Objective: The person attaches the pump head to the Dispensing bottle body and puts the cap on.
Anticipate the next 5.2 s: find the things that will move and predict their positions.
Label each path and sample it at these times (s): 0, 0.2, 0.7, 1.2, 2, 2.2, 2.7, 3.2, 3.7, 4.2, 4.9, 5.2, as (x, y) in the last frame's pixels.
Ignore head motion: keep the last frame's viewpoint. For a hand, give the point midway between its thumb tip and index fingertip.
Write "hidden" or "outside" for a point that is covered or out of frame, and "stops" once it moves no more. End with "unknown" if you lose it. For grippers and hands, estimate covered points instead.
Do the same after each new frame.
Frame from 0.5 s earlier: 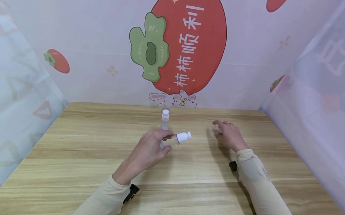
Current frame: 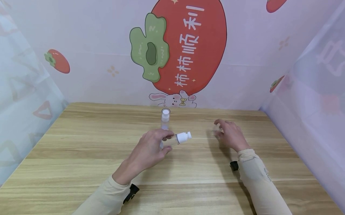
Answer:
clear bottle with white pump: (175, 139) (175, 139) (175, 139) (174, 139) (173, 138) (173, 137) (167, 133) (167, 133) (168, 134) (170, 135) stops
clear plastic cap: (216, 128) (216, 128) (212, 127) (206, 123) (203, 122) (202, 122) (200, 123) (194, 125) (191, 126) (188, 129) (188, 129) (185, 131)
left hand: (170, 144) (170, 144) (170, 144) (170, 144) (169, 143) (168, 142) (163, 138) (163, 137) (164, 137) (165, 139) stops
right hand: (213, 129) (213, 127) (209, 124) (205, 124) (201, 122) (200, 122) (199, 123) (193, 126) (190, 127) (187, 130) (185, 130) (184, 132)

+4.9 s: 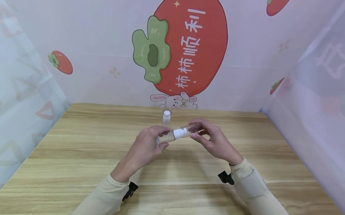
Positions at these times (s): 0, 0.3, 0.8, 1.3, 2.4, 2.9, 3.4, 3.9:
clear bottle with white pump: (171, 136) (172, 137) (174, 137) (173, 138) (174, 137) (169, 135) (166, 139) (166, 142)
clear plastic cap: (189, 130) (186, 131) (184, 134) (182, 135) (184, 133) (175, 129) (168, 131) (167, 136)
right hand: (187, 131) (185, 132) (182, 135) (180, 136) (182, 133) (186, 132) stops

